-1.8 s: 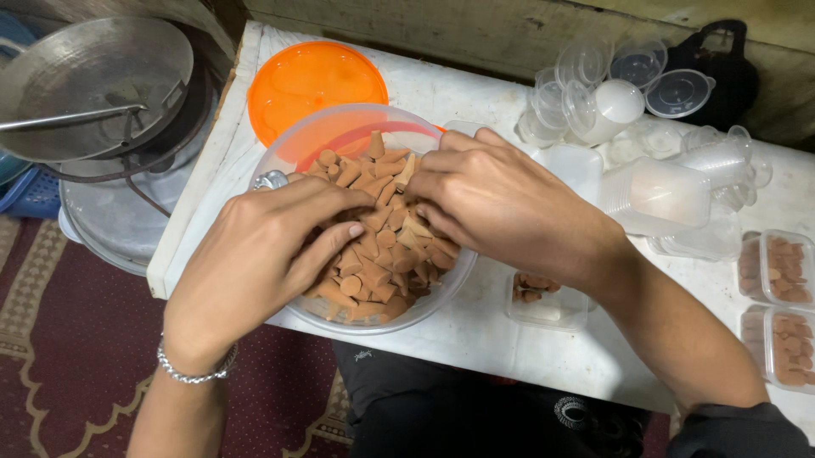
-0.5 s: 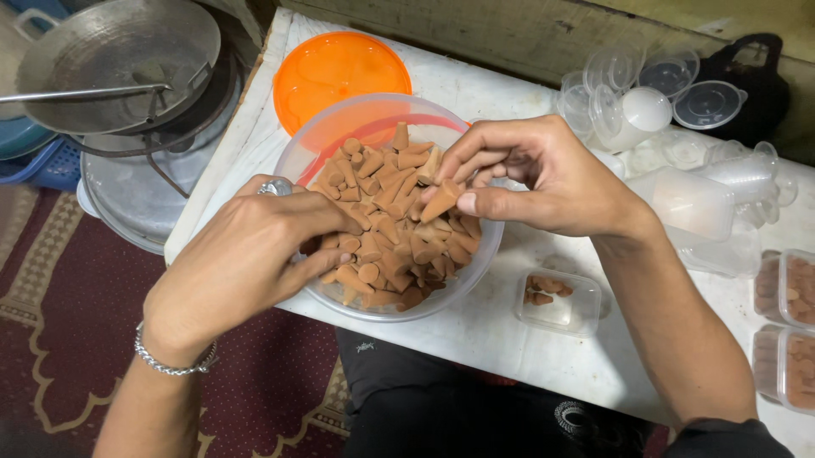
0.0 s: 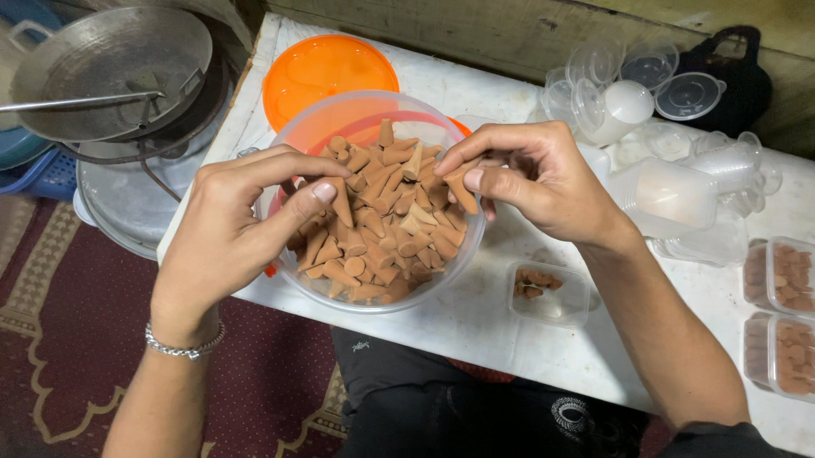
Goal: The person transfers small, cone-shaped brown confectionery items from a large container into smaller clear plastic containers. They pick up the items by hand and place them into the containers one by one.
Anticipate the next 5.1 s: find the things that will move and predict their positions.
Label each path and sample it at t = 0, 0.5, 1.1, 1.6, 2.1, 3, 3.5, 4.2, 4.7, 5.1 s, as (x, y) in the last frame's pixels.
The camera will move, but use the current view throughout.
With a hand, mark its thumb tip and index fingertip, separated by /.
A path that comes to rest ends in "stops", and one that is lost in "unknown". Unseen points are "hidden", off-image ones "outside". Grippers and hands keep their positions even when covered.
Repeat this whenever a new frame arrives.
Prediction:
brown cone piece: (461, 188) (484, 198) (589, 253) (574, 283) hidden hidden hidden hidden hidden hidden
brown cone piece: (340, 201) (367, 182) (458, 312) (498, 300) (523, 293) hidden hidden hidden (514, 301) (514, 301)
left hand: (335, 191)/(345, 175) (357, 196)/(349, 180) (503, 328)/(505, 303) (569, 303)/(566, 296) (545, 296)/(554, 286) (553, 296)/(560, 283) (571, 299)/(561, 286) (530, 282)/(538, 265) (526, 280)/(534, 260) (550, 332)/(537, 245)
right hand: (465, 174)/(441, 174) (490, 209)/(486, 188) (597, 263)/(600, 243) (584, 298)/(579, 285) (563, 297)/(560, 297) (598, 288)/(589, 280) (578, 301)/(571, 289) (539, 300)/(532, 304) (578, 283)/(568, 271) (556, 331)/(571, 263)

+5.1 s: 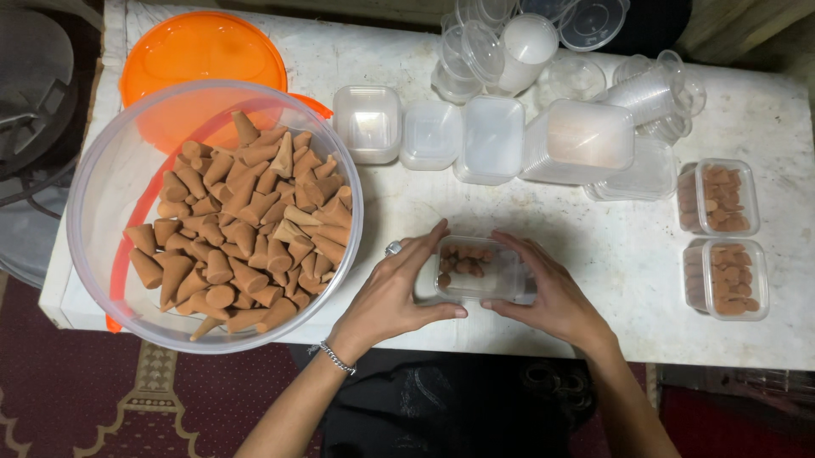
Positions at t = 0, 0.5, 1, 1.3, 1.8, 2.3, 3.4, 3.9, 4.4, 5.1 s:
brown cone piece: (244, 129) (244, 129) (244, 129) (244, 129) (244, 129) (244, 130) (365, 177) (468, 228) (495, 271) hidden
brown cone piece: hidden hidden hidden hidden hidden hidden hidden (286, 183) (482, 298) (455, 278)
left hand: (468, 316)/(447, 222) (459, 310)/(447, 228) (385, 424)/(382, 377) (197, 288)/(164, 243) (160, 165)/(151, 113) (190, 135)/(205, 95) (236, 129)/(215, 129) (271, 173)/(263, 168) (460, 311)/(472, 300) (449, 284)/(447, 277)
right hand: (487, 307)/(494, 231) (484, 315)/(492, 233) (486, 259)/(478, 201) (316, 203)/(304, 176) (299, 160)/(294, 179) (260, 138)/(268, 159) (362, 192)/(358, 172) (474, 231)/(475, 224) (503, 283)/(497, 270) (506, 279)/(498, 273)

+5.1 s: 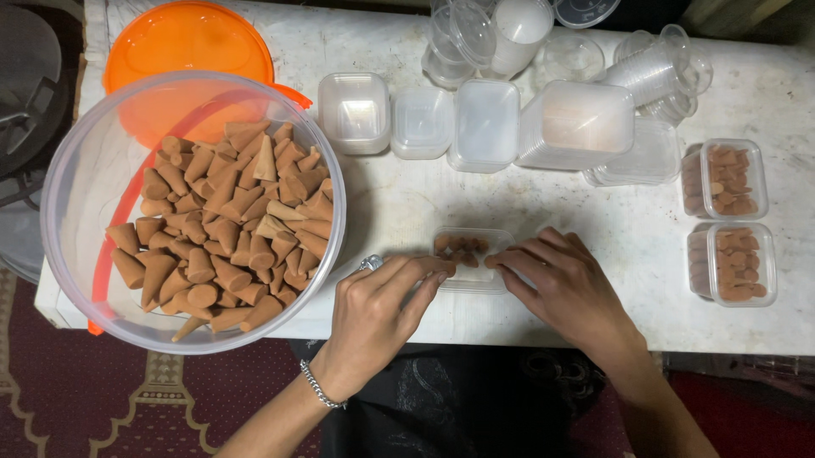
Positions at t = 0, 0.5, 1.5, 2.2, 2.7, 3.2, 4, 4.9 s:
left hand: (440, 275)/(438, 268) (452, 276)/(446, 270) (459, 268)/(470, 261) (450, 268)/(446, 233) (433, 265)/(441, 228) (433, 270)/(440, 239) (93, 248)/(59, 238) (72, 175)/(74, 144)
right hand: (501, 268)/(493, 262) (489, 266)/(489, 263) (497, 266)/(503, 259) (502, 266)/(496, 267) (491, 262)/(485, 258) (498, 268)/(491, 256) (291, 243)/(300, 228) (210, 153)/(180, 174)

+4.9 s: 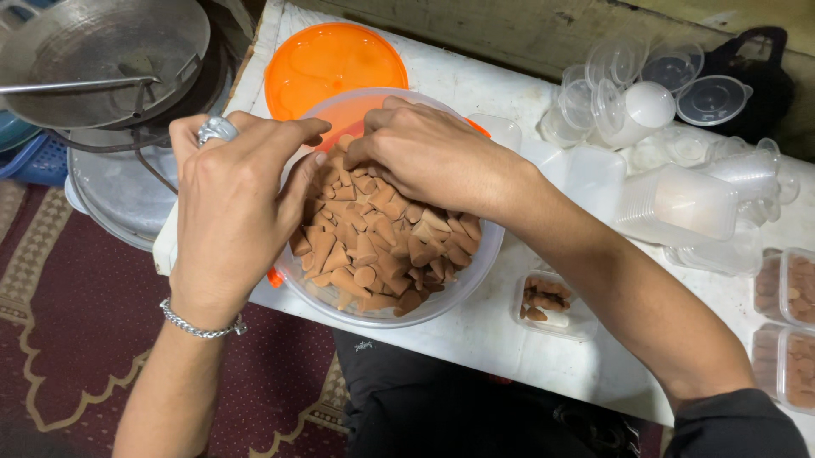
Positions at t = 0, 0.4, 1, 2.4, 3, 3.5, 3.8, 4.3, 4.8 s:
brown cone piece: hidden hidden (484, 203) (676, 308) (599, 321) (580, 315) (584, 316) (603, 314) (586, 320)
brown cone piece: hidden hidden hidden (612, 395) (543, 307) (533, 306) (542, 306) (533, 309) (525, 312)
left hand: (320, 154)/(325, 129) (306, 185)/(313, 198) (327, 166)/(349, 175) (673, 407)/(662, 378) (559, 306)/(567, 301) (541, 297)/(550, 291) (561, 300)/(569, 294) (604, 322)/(597, 306) (544, 339)/(552, 278)
right hand: (388, 158)/(352, 168) (373, 157)/(390, 165) (478, 201)/(449, 175) (649, 308)/(660, 290) (588, 329)/(578, 328) (570, 320)/(566, 328) (599, 324)/(590, 316) (601, 328)/(599, 299) (598, 329)/(583, 319)

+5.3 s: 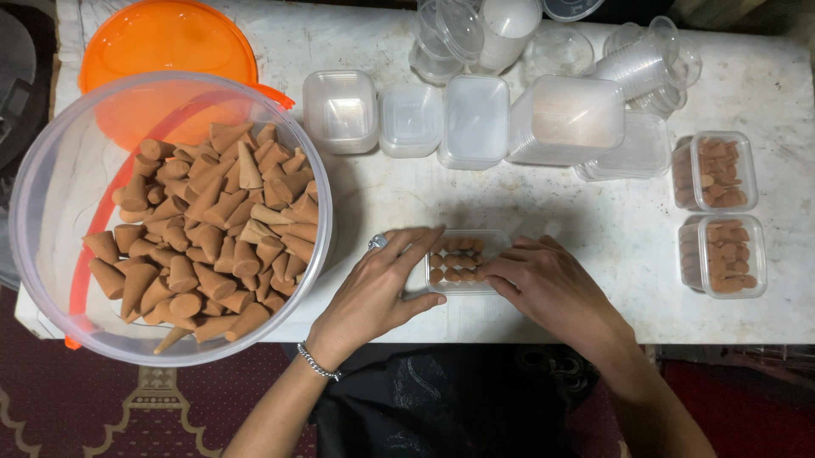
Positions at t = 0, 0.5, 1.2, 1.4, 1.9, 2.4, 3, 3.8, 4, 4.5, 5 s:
pale tan cone piece: (248, 168) (248, 168) (248, 168) (248, 168) (248, 168) (248, 168) (248, 168) (246, 173) (255, 169) (233, 162) (316, 179)
left hand: (443, 300)/(441, 233) (442, 303)/(441, 230) (442, 301)/(438, 223) (442, 301)/(438, 223) (444, 301)/(438, 223) (436, 332)/(438, 266) (136, 403)/(73, 380) (170, 211)/(118, 208) (194, 217)/(142, 221) (159, 218)/(147, 205) (144, 202)/(141, 186)
right hand: (486, 275)/(490, 289) (505, 270)/(488, 265) (486, 306)/(488, 226) (486, 308)/(490, 226) (485, 307)/(489, 227) (498, 291)/(510, 199) (305, 267)/(275, 206) (220, 176)/(223, 169) (240, 176)/(252, 174) (189, 183)/(177, 156) (280, 213)/(262, 192)

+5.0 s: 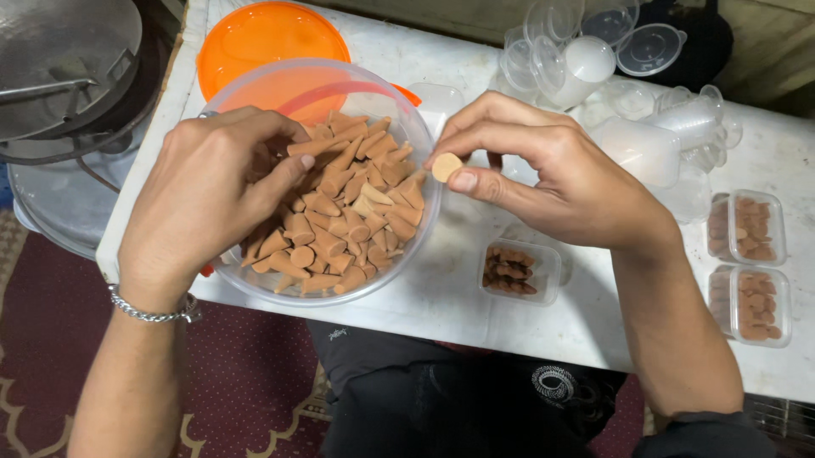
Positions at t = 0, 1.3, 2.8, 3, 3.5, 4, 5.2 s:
pale tan cone piece: (446, 167) (561, 253) hidden hidden hidden hidden hidden
brown cone piece: (312, 148) (536, 263) hidden hidden hidden hidden hidden
left hand: (299, 163)/(295, 150) (537, 272)/(538, 257) (555, 273)/(549, 273) (550, 277)/(548, 271) (550, 278)/(541, 268) (552, 277)/(544, 273) (544, 285)/(552, 259)
right hand: (451, 181)/(431, 164) (572, 263)/(565, 243) (565, 264)/(557, 259) (563, 271)/(558, 263) (565, 270)/(558, 260) (562, 272)/(556, 261) (571, 272)/(562, 261)

